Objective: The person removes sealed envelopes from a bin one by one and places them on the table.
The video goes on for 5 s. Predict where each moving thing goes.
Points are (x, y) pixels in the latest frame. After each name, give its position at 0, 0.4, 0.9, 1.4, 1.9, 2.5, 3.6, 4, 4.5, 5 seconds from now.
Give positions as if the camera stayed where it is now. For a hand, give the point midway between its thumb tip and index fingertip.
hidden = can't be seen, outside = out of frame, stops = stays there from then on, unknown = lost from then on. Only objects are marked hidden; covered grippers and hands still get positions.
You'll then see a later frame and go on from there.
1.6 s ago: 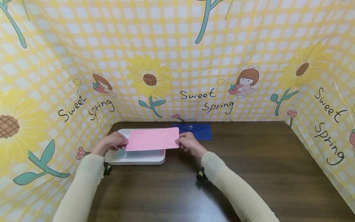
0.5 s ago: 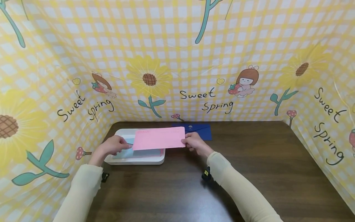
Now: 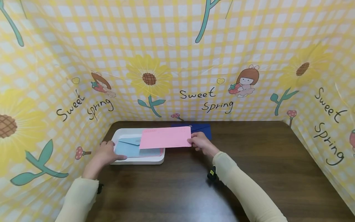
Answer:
pink envelope: (166, 138) (172, 136) (183, 136) (193, 135) (202, 135) (212, 135) (229, 134) (233, 134) (236, 134) (236, 134)
right hand: (182, 140) (188, 140) (198, 140) (207, 139) (217, 140) (226, 140) (243, 140) (247, 139) (250, 137) unknown

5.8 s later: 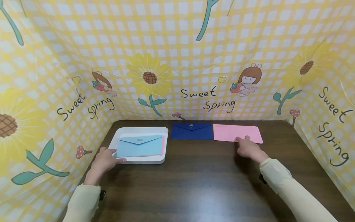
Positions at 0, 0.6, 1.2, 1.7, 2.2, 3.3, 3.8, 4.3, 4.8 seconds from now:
left hand: (114, 154) (114, 154) (114, 153) (114, 153) (114, 152) (107, 141) (106, 137) (110, 134) (115, 135)
right hand: (231, 143) (231, 143) (232, 142) (231, 142) (232, 143) (222, 136) (210, 132) (193, 128) (179, 128)

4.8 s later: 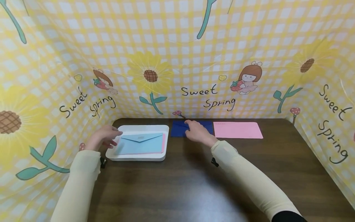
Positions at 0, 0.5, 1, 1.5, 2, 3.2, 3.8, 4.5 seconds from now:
right hand: (179, 126) (168, 125) (158, 128) (152, 137) (151, 141) (151, 143) (151, 142) (153, 140)

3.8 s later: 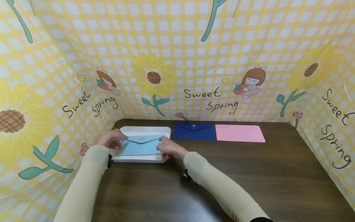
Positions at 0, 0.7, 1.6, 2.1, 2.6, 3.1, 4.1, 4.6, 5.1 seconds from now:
light blue envelope: (141, 145) (142, 144) (143, 142) (144, 140) (145, 138) (146, 137) (150, 133) (155, 130) (160, 130)
left hand: (121, 139) (122, 139) (121, 139) (120, 138) (120, 138) (121, 138) (123, 133) (127, 130) (132, 127)
right hand: (153, 144) (155, 141) (156, 142) (158, 144) (161, 140) (162, 135) (167, 134) (173, 131) (178, 131)

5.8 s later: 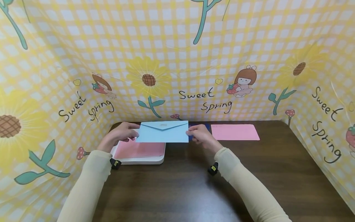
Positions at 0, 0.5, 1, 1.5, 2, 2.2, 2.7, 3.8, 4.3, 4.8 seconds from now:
light blue envelope: (163, 132) (167, 134) (173, 136) (179, 139) (186, 140) (187, 140) (190, 143) (190, 149) stops
left hand: (134, 130) (138, 132) (142, 133) (137, 138) (123, 146) (119, 146) (116, 150) (113, 155) stops
right hand: (180, 133) (184, 135) (189, 137) (195, 140) (201, 142) (202, 142) (206, 145) (205, 150) stops

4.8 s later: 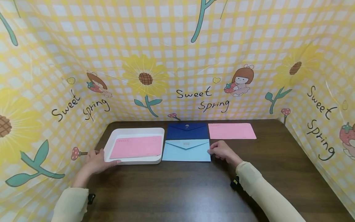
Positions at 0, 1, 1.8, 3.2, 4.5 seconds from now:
right hand: (202, 151) (203, 151) (203, 151) (204, 151) (199, 161)

